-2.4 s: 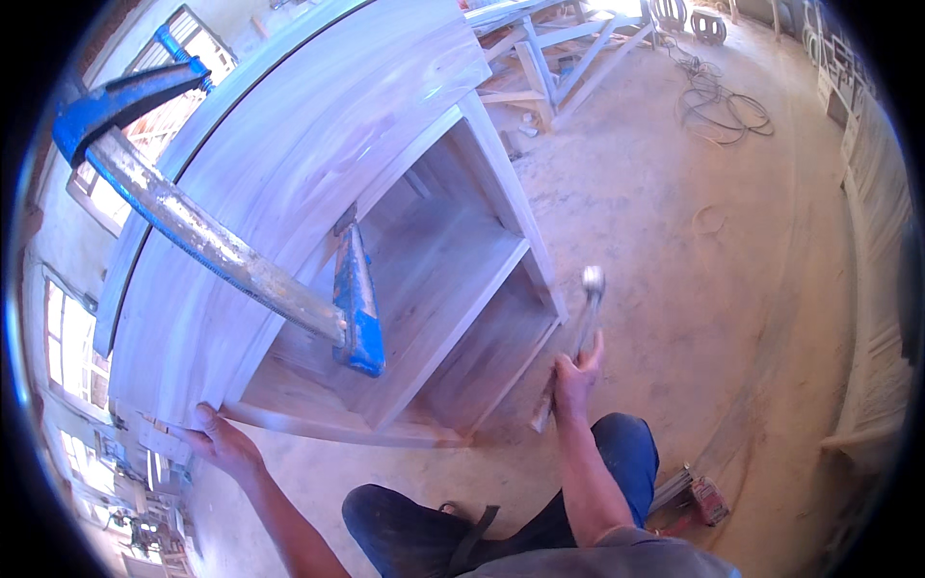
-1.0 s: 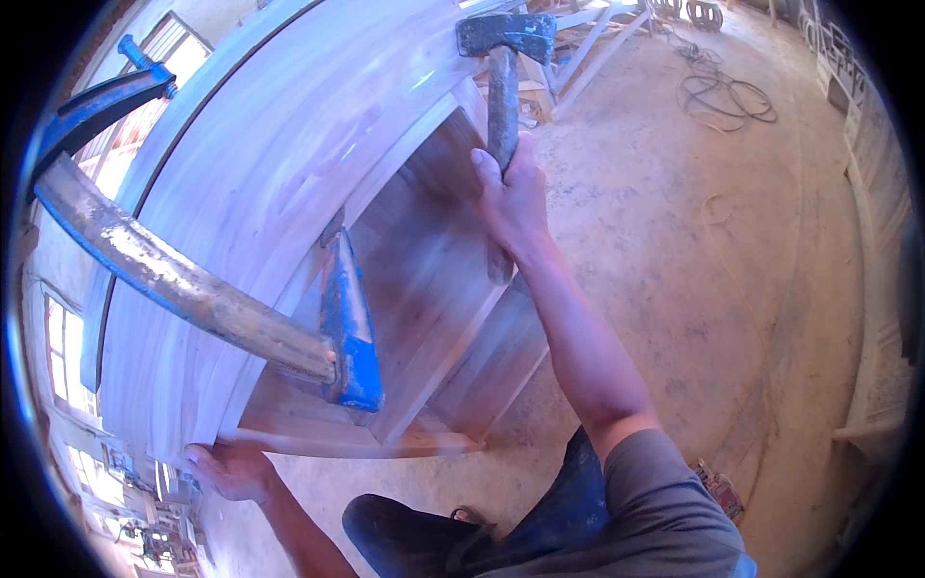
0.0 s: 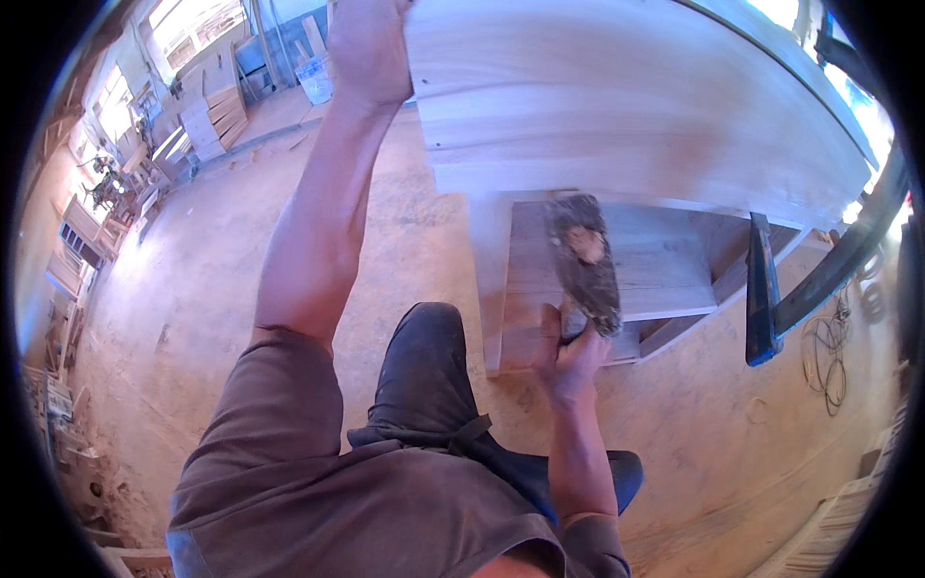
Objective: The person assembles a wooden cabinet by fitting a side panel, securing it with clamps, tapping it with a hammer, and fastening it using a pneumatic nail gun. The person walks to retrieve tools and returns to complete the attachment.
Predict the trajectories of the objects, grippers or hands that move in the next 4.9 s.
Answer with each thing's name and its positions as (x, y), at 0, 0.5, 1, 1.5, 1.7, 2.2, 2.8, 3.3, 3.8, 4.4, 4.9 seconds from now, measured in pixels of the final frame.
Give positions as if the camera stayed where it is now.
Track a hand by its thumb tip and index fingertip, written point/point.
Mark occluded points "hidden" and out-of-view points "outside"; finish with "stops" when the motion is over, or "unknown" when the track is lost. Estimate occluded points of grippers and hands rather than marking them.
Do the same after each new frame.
wooden-handled hammer: (580, 282) (543, 290) (581, 375) (579, 414) (549, 417) (545, 409) (743, 335) (820, 286) (798, 297) (783, 369) (783, 369)
left hand: outside outside/(447, 12) (477, 58)/outside (538, 127)/outside (634, 150)/(731, 66) (760, 162)/(832, 125) (812, 194)/(849, 129) (804, 121)/(833, 92) (802, 117)/(839, 90) (796, 121)/(837, 95) (800, 134)/(836, 106)
right hand: (548, 313)/(570, 294) (529, 301)/(547, 276) (547, 391)/(557, 395) (575, 401)/(573, 403) (557, 404)/(556, 404) (560, 400)/(561, 398) (680, 303)/(687, 310) (748, 260)/(761, 270) (749, 282)/(755, 288) (772, 292)/(804, 269) (778, 230)/(819, 218)

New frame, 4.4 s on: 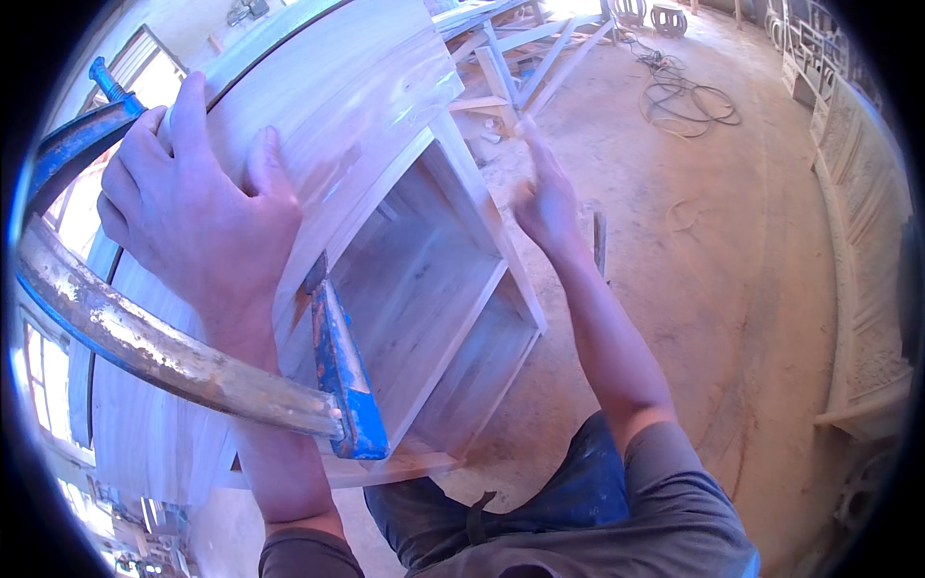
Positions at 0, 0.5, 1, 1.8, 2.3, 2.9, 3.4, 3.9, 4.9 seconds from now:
wooden-handled hammer: (600, 243) (600, 243) (600, 243) (600, 243) (600, 243) (606, 267) (605, 347) (630, 327) (488, 135)
left hand: (246, 139)/(202, 73) (260, 141)/(214, 78) (271, 136)/(216, 77) (326, 143)/(262, 47) unknown
right hand: (531, 181)/(531, 123) (445, 154)/(454, 87) (456, 149)/(457, 91) (598, 318)/(593, 298) (582, 326)/(579, 310) (590, 305)/(588, 289) (599, 378)/(603, 347) (587, 316)/(581, 284) (464, 149)/(485, 143)

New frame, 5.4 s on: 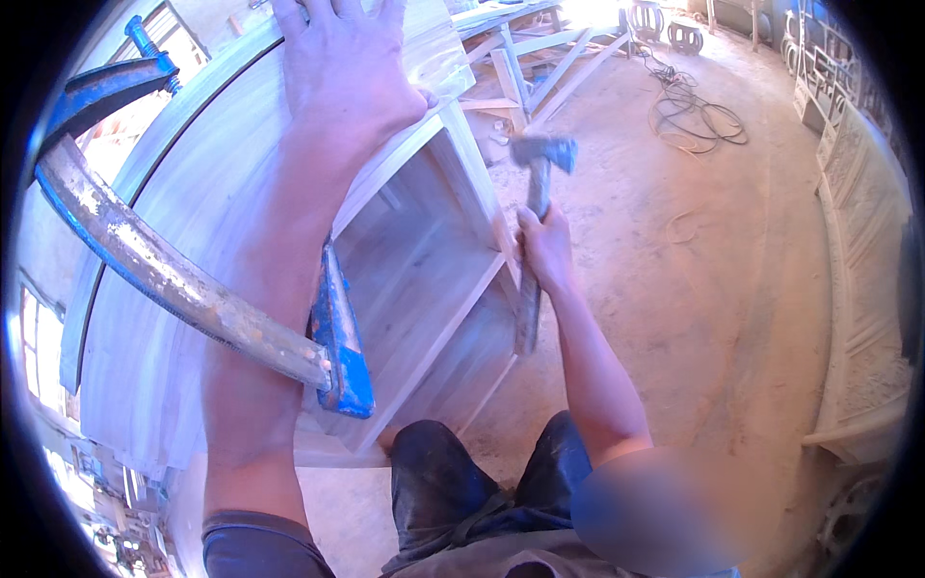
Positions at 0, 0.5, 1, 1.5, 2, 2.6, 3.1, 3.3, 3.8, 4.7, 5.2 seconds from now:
wooden-handled hammer: (538, 210) (592, 266) stops
red pneumatic nail gun: hidden hidden (692, 496) (692, 496) (659, 496) (753, 303) (580, 180) (628, 183) (540, 242) (637, 135) (563, 175)
left hand: (416, 77)/outside (419, 61)/outside (431, 55)/outside unknown
right hand: (522, 212)/(527, 215) (556, 212)/(559, 153) (453, 132)/(483, 71) (627, 390)/(630, 370) (648, 506)/(652, 504) (765, 306)/(767, 307) (619, 223)/(593, 207) (556, 232)/(530, 224) (564, 230)/(543, 224) (557, 210)/(535, 209) (551, 221)/(530, 218)

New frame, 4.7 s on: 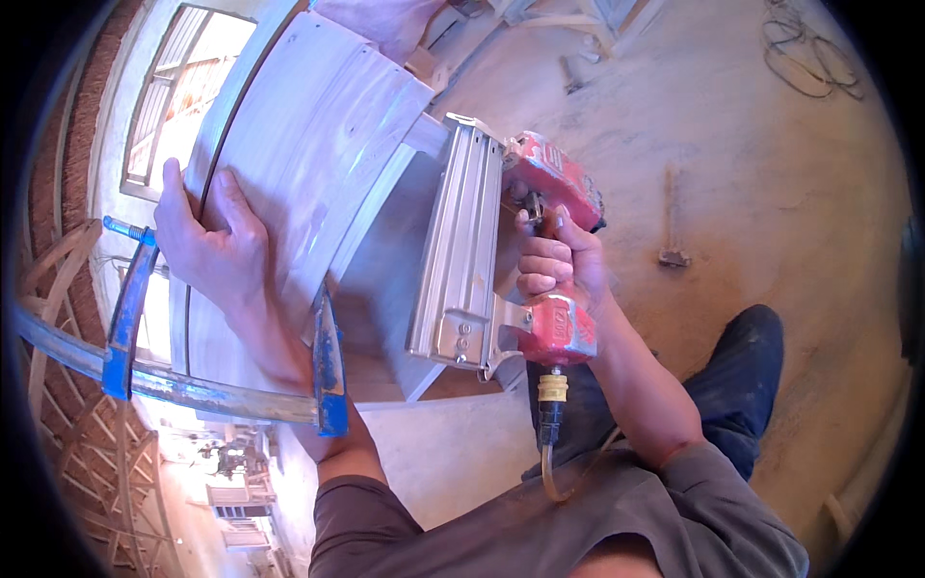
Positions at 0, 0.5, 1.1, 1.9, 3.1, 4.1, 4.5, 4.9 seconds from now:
red pneumatic nail gun: (506, 246) (515, 215) (493, 263) (474, 273) (482, 250) stops
left hand: (224, 174)/(176, 160) (290, 464)/(280, 453) (174, 75)/(183, 142) (177, 77)/(185, 144) (197, 68)/(198, 133) (208, 64)/(212, 117) (195, 82)/(200, 131) (197, 75)/(203, 131)
right hand: (563, 207)/(529, 216) (561, 215)/(528, 221) (550, 213)/(514, 229) (539, 222)/(505, 235) (537, 219)/(496, 229) (540, 217)/(498, 229) stops

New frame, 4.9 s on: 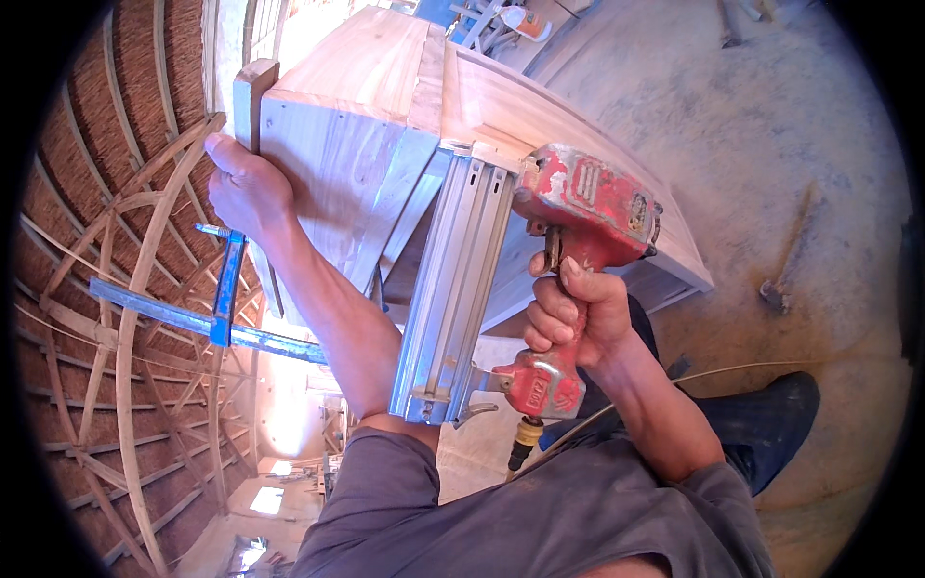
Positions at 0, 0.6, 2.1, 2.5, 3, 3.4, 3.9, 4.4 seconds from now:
red pneumatic nail gun: (517, 275) (521, 298) (477, 307) (479, 309) (481, 314) (496, 305) stops
left hand: (212, 137)/(253, 142) (262, 104)/(279, 111) (301, 161)/(275, 140) (301, 156)/(280, 146) (302, 151)/(276, 161) (320, 144)/(291, 142) (307, 153)/(288, 150) (301, 165)/(284, 159)
right hand: (578, 258)/(532, 261) (585, 286)/(541, 284) (534, 276)/(492, 287) stops

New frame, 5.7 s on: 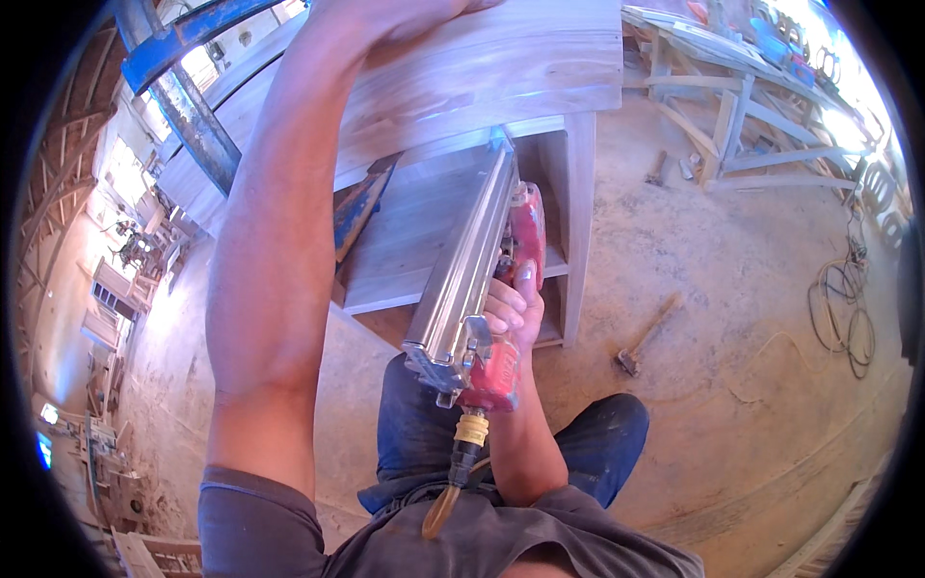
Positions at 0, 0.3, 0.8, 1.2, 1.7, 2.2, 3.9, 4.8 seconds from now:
red pneumatic nail gun: (484, 275) (499, 277) (489, 277) (485, 291) (445, 285) (458, 286) (421, 325) (384, 314)
left hand: outside outside (489, 3)/outside outside outside (512, 1)/outside (65, 151)/(103, 100) (210, 59)/(215, 32)
right hand: (533, 266)/(494, 256) (537, 268)/(501, 260) (532, 262)/(522, 299) (531, 277)/(491, 265) (501, 266)/(461, 255) (502, 266)/(464, 263) (463, 307)/(431, 309) (437, 290)/(403, 286)

